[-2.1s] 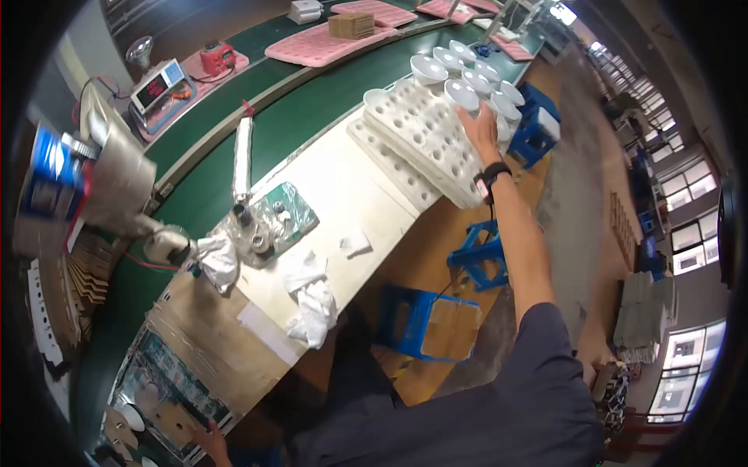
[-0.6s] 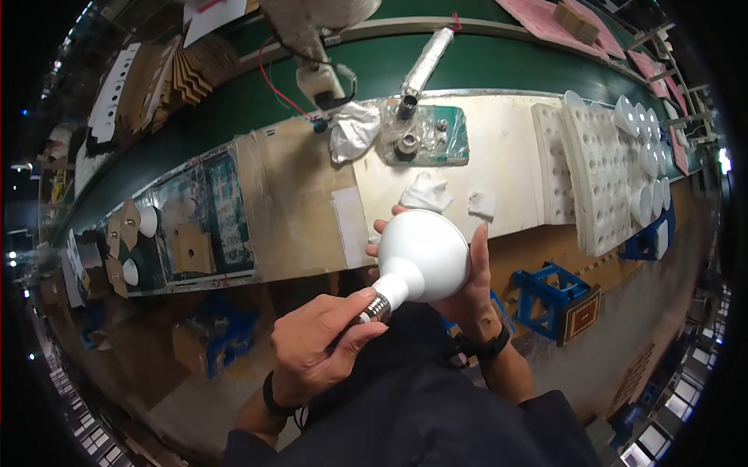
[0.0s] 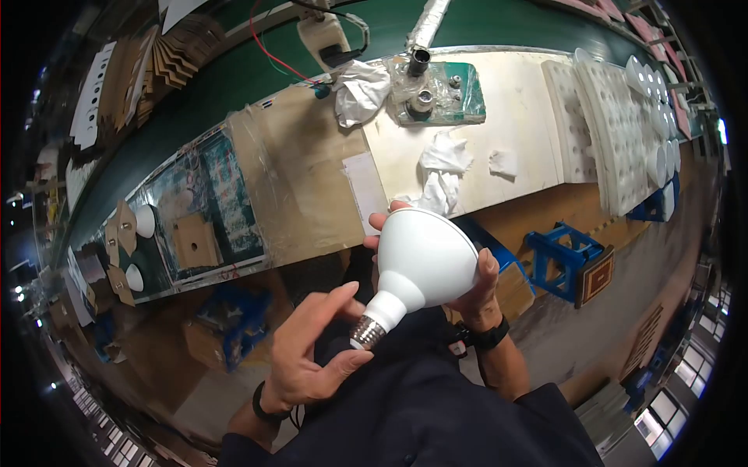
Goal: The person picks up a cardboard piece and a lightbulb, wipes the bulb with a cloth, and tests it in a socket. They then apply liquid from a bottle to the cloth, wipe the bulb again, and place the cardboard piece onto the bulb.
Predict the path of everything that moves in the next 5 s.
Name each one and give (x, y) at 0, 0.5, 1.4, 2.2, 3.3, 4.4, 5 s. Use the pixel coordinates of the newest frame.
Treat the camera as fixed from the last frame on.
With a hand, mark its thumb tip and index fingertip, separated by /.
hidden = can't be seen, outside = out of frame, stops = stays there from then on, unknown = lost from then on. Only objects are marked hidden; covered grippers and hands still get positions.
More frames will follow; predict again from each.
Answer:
white lightbulb: (418, 264) (429, 202) (429, 197) (381, 202) (349, 213) (468, 193) (482, 195)
large white cloth: (442, 173) (442, 173) (442, 173) (414, 188) (381, 173) (381, 200) (377, 196)
small folded white cloth: (504, 162) (504, 162) (471, 190) (496, 163) stops
left hand: (380, 358)/(356, 290) (437, 252)/(373, 181) (448, 250)/(385, 174) (396, 241)/(338, 184) (320, 255)/(302, 205) (379, 188)/(373, 171) (381, 206)/(371, 183)
right hand: (497, 250)/(393, 205) (475, 193)/(475, 172) (460, 189)/(463, 178) (410, 194)/(409, 177) (381, 188)/(380, 172) (513, 178)/(445, 169) (518, 176)/(469, 154)

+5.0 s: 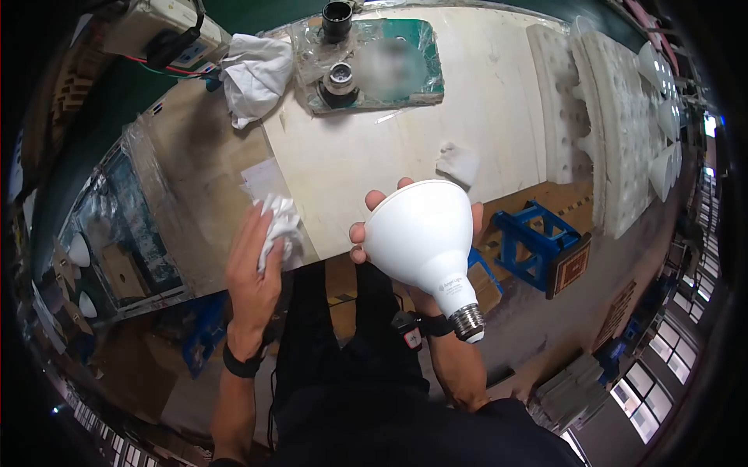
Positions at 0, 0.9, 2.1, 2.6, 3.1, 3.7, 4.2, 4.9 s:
white lightbulb: (424, 239) (372, 238) hidden (387, 186) (388, 195) (384, 199) (375, 201) (377, 229)
large white cloth: (279, 228) (272, 209) stops
small folded white cloth: (457, 162) (457, 162) (454, 159) (366, 207) (370, 232) (381, 246) (412, 244) (426, 224)
left hand: (280, 248)/(265, 216) (357, 331)/(325, 207) unknown
right hand: (487, 203)/(404, 172) (444, 222)/(364, 185) (460, 167)/(475, 141) (377, 228)/(386, 207) (385, 234)/(395, 218) (392, 244)/(406, 230) (417, 233)/(426, 228) (421, 219)/(435, 208)

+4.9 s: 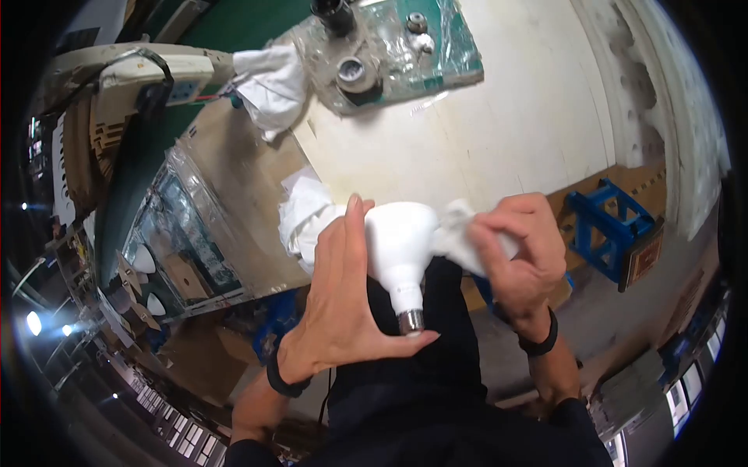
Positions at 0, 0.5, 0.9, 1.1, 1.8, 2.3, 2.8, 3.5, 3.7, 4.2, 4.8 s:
white lightbulb: (401, 248) (390, 251) (402, 248) (401, 248) (432, 249) (427, 327) (364, 303) (352, 243) (328, 209) (324, 206) (353, 222)
large white cloth: (306, 219) (306, 219) (306, 219) (306, 219) (306, 219) (368, 284) (309, 263) (303, 254) (280, 254) (373, 248) (382, 189)
small folded white cloth: (465, 235) (394, 250) (393, 268) (480, 199) (508, 176) stops
left hand: (425, 337)/(353, 195) (420, 335)/(348, 192) (425, 336)/(362, 193) (421, 340)/(343, 192) (371, 301)/(333, 209) (379, 273)/(375, 252) (297, 247)/(325, 222) (297, 239)/(315, 212) (274, 263)/(277, 245) (331, 228)/(311, 201) (333, 263)/(355, 239)
right hand: (457, 231)/(471, 219) (404, 258)/(412, 240) (400, 282)/(385, 274) (485, 204)/(483, 190) (494, 232)/(434, 193) (359, 221)/(352, 201) (346, 143)/(319, 146) (358, 256)/(331, 204) (354, 222)/(324, 170) (403, 212)/(382, 175) (370, 188)/(359, 179)

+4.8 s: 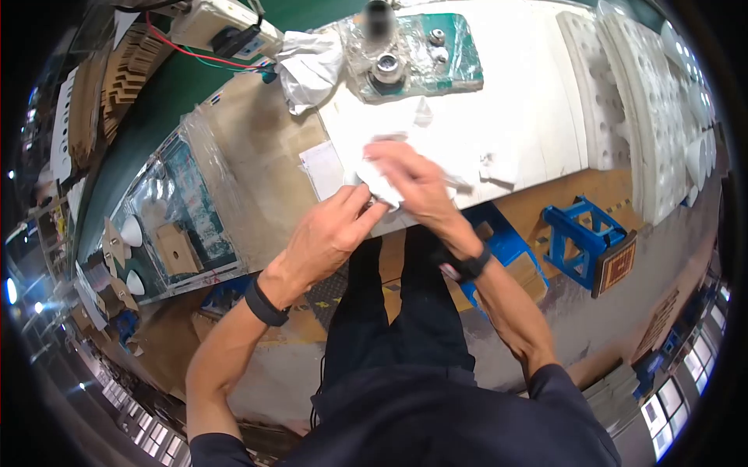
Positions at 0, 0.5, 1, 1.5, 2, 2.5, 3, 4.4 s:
white lightbulb: (376, 182) (324, 196) (300, 167) (331, 196) (403, 251) (444, 258) (497, 120) (460, 13)
large white cloth: (403, 158) (393, 174) (361, 204) (335, 228) (331, 212) stops
left hand: (353, 219)/(378, 196) (321, 207)/(312, 200) (283, 197)/(274, 198) (301, 236)/(284, 226) (336, 305)/(324, 296) (409, 349)/(390, 313) (329, 262)/(294, 217) (179, 250)/(178, 251)
right hand: (390, 159)/(381, 151) (398, 168)/(396, 168) (353, 211)/(346, 197) (355, 222)/(344, 208) (493, 202)/(399, 171) (510, 192)/(391, 179) (519, 106)/(507, 74) (430, 20)/outside

